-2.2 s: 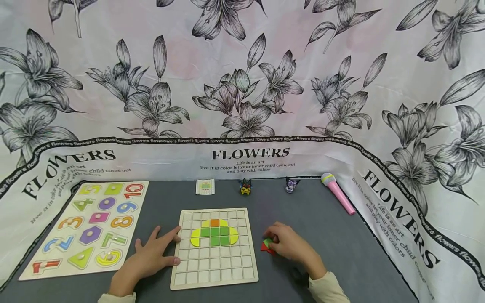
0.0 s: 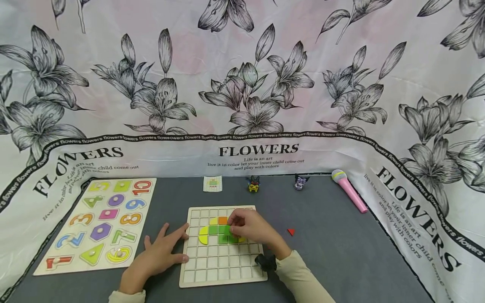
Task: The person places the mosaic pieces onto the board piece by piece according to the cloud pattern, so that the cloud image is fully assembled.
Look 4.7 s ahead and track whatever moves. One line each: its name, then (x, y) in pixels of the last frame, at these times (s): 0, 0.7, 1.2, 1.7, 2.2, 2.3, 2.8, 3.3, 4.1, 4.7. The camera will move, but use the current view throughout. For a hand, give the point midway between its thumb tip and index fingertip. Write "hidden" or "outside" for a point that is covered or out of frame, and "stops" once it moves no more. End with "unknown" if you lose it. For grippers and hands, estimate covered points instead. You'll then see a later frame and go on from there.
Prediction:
green square mosaic tile: (228, 230) (212, 237) stops
red triangle mosaic tile: (272, 246) (272, 246) (272, 246) (272, 246) (272, 246) (273, 244) (271, 242) (271, 241) (241, 240) (220, 245)
right hand: (233, 228) (218, 234) (220, 236) (250, 233) (272, 244) (272, 244) (273, 242) (273, 239) (243, 238) (224, 242)

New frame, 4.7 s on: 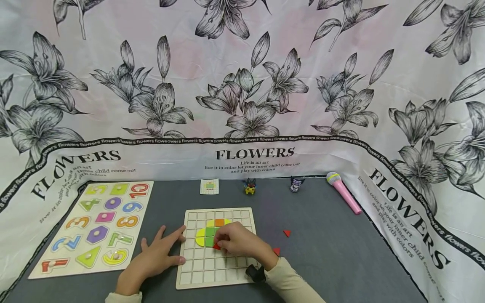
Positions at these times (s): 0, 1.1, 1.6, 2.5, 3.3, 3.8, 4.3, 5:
red triangle mosaic tile: (217, 247) (211, 254) stops
red triangle mosaic tile: (277, 251) (277, 251) (277, 251) (278, 252) (274, 247) (255, 243) (231, 249) (221, 253)
right hand: (221, 244) (212, 253) (230, 246) (283, 252) (277, 248) (258, 239) (235, 245) (224, 250)

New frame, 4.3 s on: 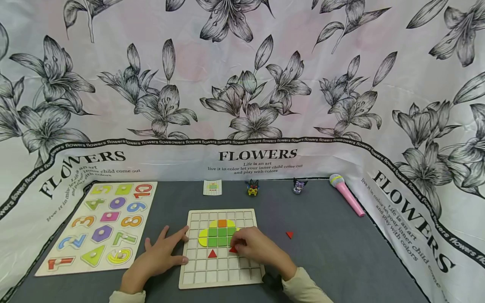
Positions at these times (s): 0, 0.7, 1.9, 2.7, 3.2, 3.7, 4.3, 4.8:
red triangle mosaic tile: (233, 250) (224, 253) stops
red triangle mosaic tile: (289, 234) (289, 234) hidden (289, 234) (289, 233) (279, 238) (257, 242) (239, 251)
right hand: (237, 246) (227, 250) (270, 233) (291, 234) (291, 234) (282, 235) (260, 238) (242, 245)

